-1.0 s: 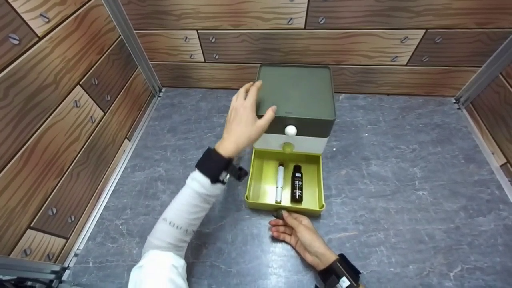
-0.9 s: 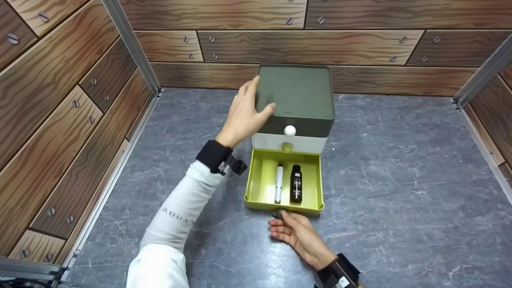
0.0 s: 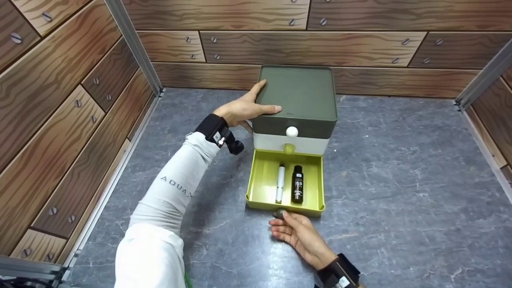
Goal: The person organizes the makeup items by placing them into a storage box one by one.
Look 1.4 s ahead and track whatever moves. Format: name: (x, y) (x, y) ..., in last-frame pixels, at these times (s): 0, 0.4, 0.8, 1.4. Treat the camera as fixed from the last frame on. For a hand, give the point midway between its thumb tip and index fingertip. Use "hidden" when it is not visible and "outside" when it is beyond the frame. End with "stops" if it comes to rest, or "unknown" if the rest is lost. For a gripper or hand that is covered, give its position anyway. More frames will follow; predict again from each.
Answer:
lime green drawer: (286, 183) (286, 180) (287, 177) (289, 171)
right hand: (285, 216) (285, 211) (287, 204) (290, 189)

